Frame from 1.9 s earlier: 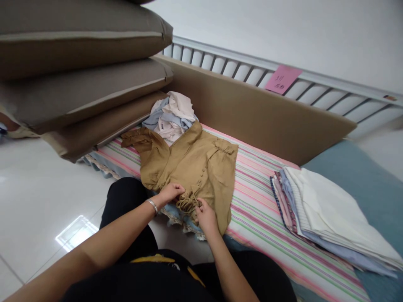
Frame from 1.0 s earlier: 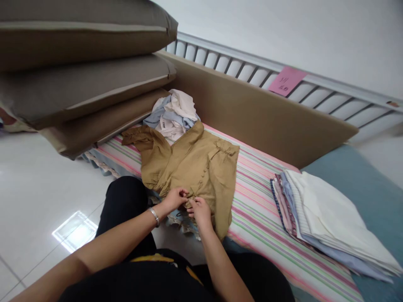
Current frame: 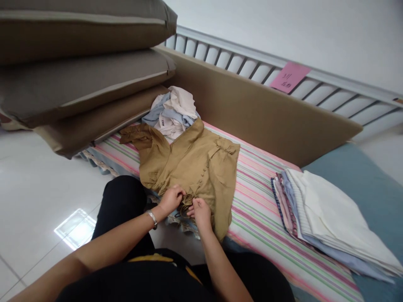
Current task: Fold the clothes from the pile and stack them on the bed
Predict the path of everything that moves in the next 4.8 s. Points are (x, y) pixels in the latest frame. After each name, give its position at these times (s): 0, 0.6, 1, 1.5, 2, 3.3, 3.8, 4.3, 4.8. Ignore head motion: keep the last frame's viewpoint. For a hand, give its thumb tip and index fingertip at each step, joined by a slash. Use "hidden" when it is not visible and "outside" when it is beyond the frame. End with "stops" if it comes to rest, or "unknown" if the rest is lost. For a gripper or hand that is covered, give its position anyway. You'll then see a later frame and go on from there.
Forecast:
left hand: (182, 194)/(186, 196) (181, 194)/(184, 194) (185, 195)/(188, 197) (189, 200)/(188, 197) (185, 201)/(187, 197) (181, 200)/(187, 196) (179, 202)/(185, 195) (180, 192)/(184, 191) (192, 191)/(193, 186)
right hand: (193, 197)/(192, 203) (194, 197)/(193, 204) (193, 197)/(193, 204) (194, 198)/(192, 196) (194, 200)/(193, 198) (189, 205)/(191, 198) (190, 207)/(193, 197) (202, 206)/(200, 198) (198, 197)/(199, 191)

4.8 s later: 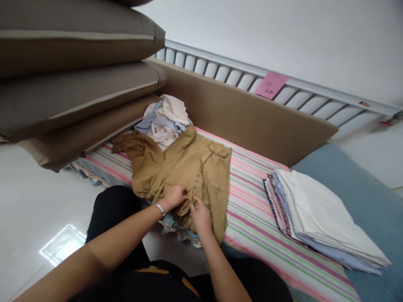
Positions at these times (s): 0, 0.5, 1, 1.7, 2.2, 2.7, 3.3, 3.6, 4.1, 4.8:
left hand: (187, 197)/(188, 193) (183, 197)/(187, 194) (183, 197)/(187, 195) (183, 195)/(187, 194) (176, 198)/(178, 198) (178, 239)/(179, 228) (190, 263)/(190, 266) (187, 268)/(188, 270) (192, 252)/(195, 246) (192, 228)/(187, 234)
right hand: (193, 203)/(193, 197) (197, 196)/(196, 200) (200, 193)/(200, 200) (218, 191)/(217, 195) (213, 174)/(213, 174) (191, 227)/(190, 228) (191, 229)/(184, 229) (200, 223)/(196, 214) (205, 219)/(206, 214) (194, 238)/(193, 220)

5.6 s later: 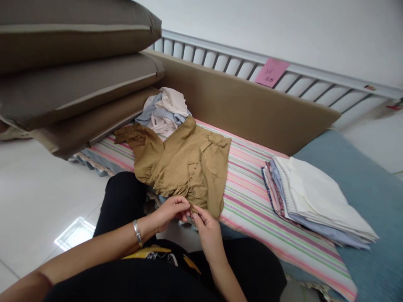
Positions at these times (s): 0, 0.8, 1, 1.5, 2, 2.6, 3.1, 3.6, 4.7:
left hand: (192, 204)/(188, 209) (194, 208)/(189, 210) (194, 209)/(189, 211) (190, 208)/(187, 206) (194, 208)/(191, 209) (191, 208)/(187, 207) (191, 210)/(190, 209) (188, 206)/(187, 201) (148, 174)/(148, 173)
right hand: (194, 212)/(191, 205) (192, 210)/(190, 204) (196, 207)/(191, 208) (200, 205)/(198, 210) (192, 210)/(192, 214) (191, 209)/(189, 209) (190, 210)/(189, 210) (192, 206)/(193, 205) (214, 186)/(220, 179)

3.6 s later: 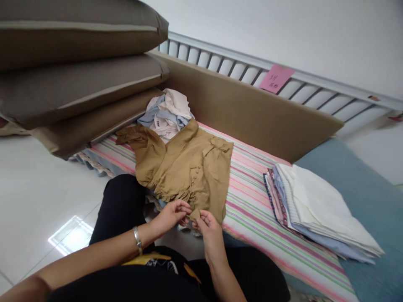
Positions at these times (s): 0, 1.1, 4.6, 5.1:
left hand: (191, 214)/(189, 208) (150, 177)/(150, 176) unknown
right hand: (195, 214)/(196, 212) (217, 192)/(223, 185) (198, 136)/(201, 132) (175, 138)/(174, 137)

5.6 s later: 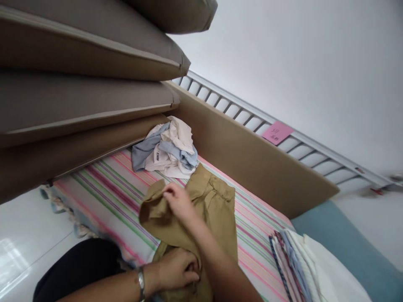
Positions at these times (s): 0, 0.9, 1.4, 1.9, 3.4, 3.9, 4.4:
mustard-brown blouse: (198, 231) (215, 279) (206, 256) (205, 255) (195, 223) (200, 226) (200, 229)
left hand: (197, 282)/(197, 279) (150, 292)/(144, 281) (150, 287)/(144, 277) (150, 283)/(144, 273) unknown
right hand: (167, 196)/(164, 195) (364, 268)/(351, 255) outside unknown

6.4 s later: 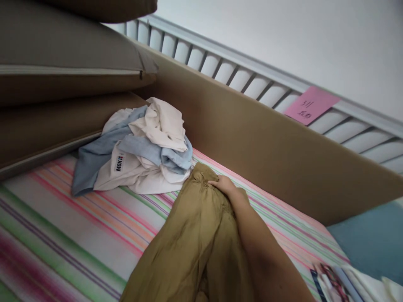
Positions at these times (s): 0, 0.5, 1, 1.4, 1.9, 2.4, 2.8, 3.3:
mustard-brown blouse: (201, 264) outside outside outside outside outside outside outside
right hand: (209, 181)/(213, 180) (224, 235)/(217, 227) (214, 271)/(204, 251) outside/(234, 286) (210, 266)/(209, 236) (191, 236)/(193, 218) unknown

